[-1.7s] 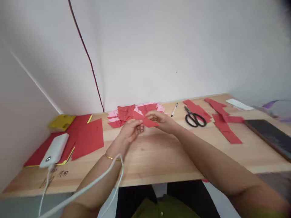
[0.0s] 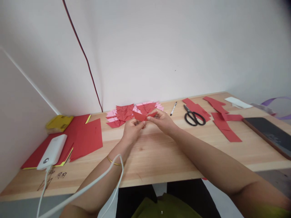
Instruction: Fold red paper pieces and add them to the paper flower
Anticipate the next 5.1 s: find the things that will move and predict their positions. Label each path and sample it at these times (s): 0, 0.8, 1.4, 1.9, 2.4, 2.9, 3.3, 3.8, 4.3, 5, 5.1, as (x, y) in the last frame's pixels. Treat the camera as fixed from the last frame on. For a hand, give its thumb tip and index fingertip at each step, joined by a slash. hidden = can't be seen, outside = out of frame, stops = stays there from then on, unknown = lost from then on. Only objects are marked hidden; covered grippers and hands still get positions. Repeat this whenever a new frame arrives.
right hand: (148, 118)/(150, 116) (146, 120)/(147, 116) (146, 120)/(147, 125) (147, 119)/(146, 123) (148, 119)/(149, 122) (147, 121)/(151, 123) (148, 121)/(149, 121) stops

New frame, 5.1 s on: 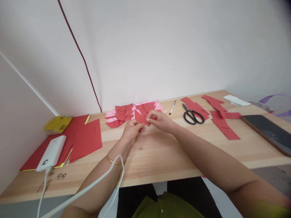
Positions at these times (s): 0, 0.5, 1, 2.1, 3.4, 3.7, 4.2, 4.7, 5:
folded red paper piece: (142, 119) (141, 118) (143, 118) (143, 119) (143, 118) (145, 119) (147, 121) (145, 127) (145, 128)
right hand: (147, 120)/(149, 121) (147, 122)/(147, 119) (147, 121)/(147, 122) (149, 120)/(150, 122) (145, 126)/(147, 126) (145, 121)/(149, 125) (145, 122)/(144, 120) stops

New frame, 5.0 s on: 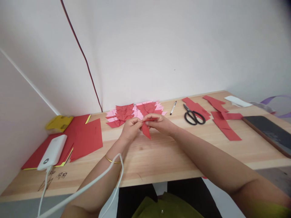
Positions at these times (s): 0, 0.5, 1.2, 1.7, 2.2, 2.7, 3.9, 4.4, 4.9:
folded red paper piece: (146, 128) (147, 127) (146, 125) (147, 125) (148, 125) (147, 128) (145, 119) stops
left hand: (142, 124)/(142, 126) (143, 121)/(142, 125) (142, 118)/(142, 124) (144, 120)/(145, 125) (144, 120)/(145, 125) (145, 121)/(146, 125) (145, 121)/(142, 124) (147, 121)/(144, 124) (148, 121)/(147, 125)
right hand: (146, 123)/(143, 120) (147, 123)/(146, 123) (149, 124)/(144, 117) (147, 121)/(147, 123) (147, 120)/(148, 124) (146, 123)/(147, 123) (148, 120)/(148, 118) stops

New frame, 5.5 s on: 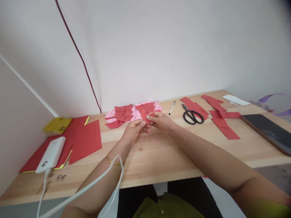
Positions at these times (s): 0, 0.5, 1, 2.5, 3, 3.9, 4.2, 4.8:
left hand: (147, 122)/(148, 125) (146, 122)/(145, 126) (147, 122)/(147, 126) (148, 125)/(144, 128) (148, 126)/(144, 128) (143, 123)/(140, 127) stops
right hand: (148, 117)/(149, 119) (147, 117)/(149, 119) (147, 118)/(150, 120) (145, 121)/(147, 123) (152, 111)/(152, 113) (157, 107)/(150, 114) (145, 121)/(145, 120) (145, 121)/(146, 122)

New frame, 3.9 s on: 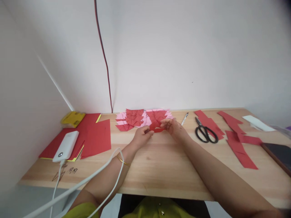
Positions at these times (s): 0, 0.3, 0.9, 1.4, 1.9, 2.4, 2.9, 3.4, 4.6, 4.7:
left hand: (154, 132)/(151, 135) (155, 131)/(151, 133) (157, 132)/(151, 135) (158, 133)/(154, 135) (156, 131)/(154, 132) (158, 133)/(154, 136) (155, 130)/(157, 131) (155, 130)/(153, 131) (158, 135)/(155, 139) (158, 136)/(156, 140)
right hand: (171, 119)/(162, 124) (157, 131)/(156, 129) (157, 131)/(157, 132) (157, 128)/(158, 133) (157, 130)/(157, 134) (157, 129)/(158, 132) (161, 129)/(161, 129) (165, 122)/(160, 120) (157, 133)/(157, 133) (157, 133)/(157, 132)

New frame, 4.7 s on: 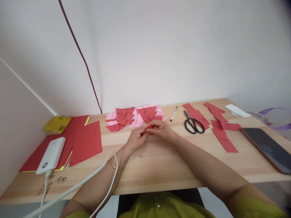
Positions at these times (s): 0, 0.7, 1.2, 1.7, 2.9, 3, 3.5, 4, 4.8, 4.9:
left hand: (149, 133)/(147, 137) (146, 128)/(144, 131) (147, 129)/(145, 131) (145, 128)/(144, 130) (145, 131)/(144, 133) (145, 131)/(144, 133) (148, 132)/(145, 134) stops
right hand: (147, 131)/(147, 130) (152, 120)/(151, 117) (151, 122)/(149, 118) (148, 128)/(148, 116) (150, 129)/(148, 128) (149, 129)/(149, 128) (149, 129)/(149, 127) stops

